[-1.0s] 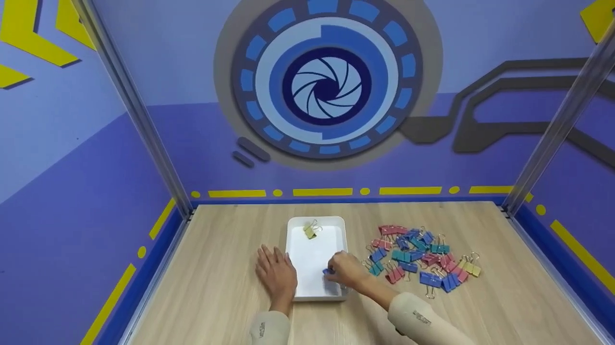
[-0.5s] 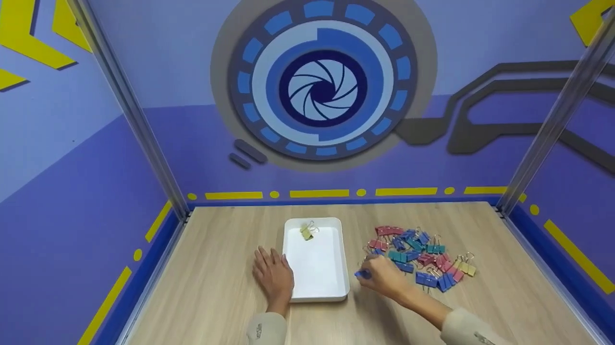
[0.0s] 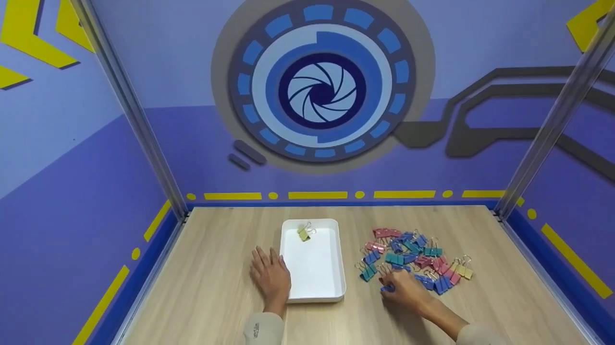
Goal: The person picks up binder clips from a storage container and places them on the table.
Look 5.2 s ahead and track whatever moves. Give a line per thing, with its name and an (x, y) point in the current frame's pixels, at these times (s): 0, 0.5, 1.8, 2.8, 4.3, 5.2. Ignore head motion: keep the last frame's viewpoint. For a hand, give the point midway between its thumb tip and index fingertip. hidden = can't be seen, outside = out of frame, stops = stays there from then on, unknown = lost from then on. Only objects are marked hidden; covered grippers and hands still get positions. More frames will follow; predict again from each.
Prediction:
yellow binder clip: (304, 234) (304, 234) (304, 234) (326, 240) (373, 253) (422, 287)
right hand: (385, 292) (391, 290) (323, 245) (334, 249) (372, 260) (416, 296)

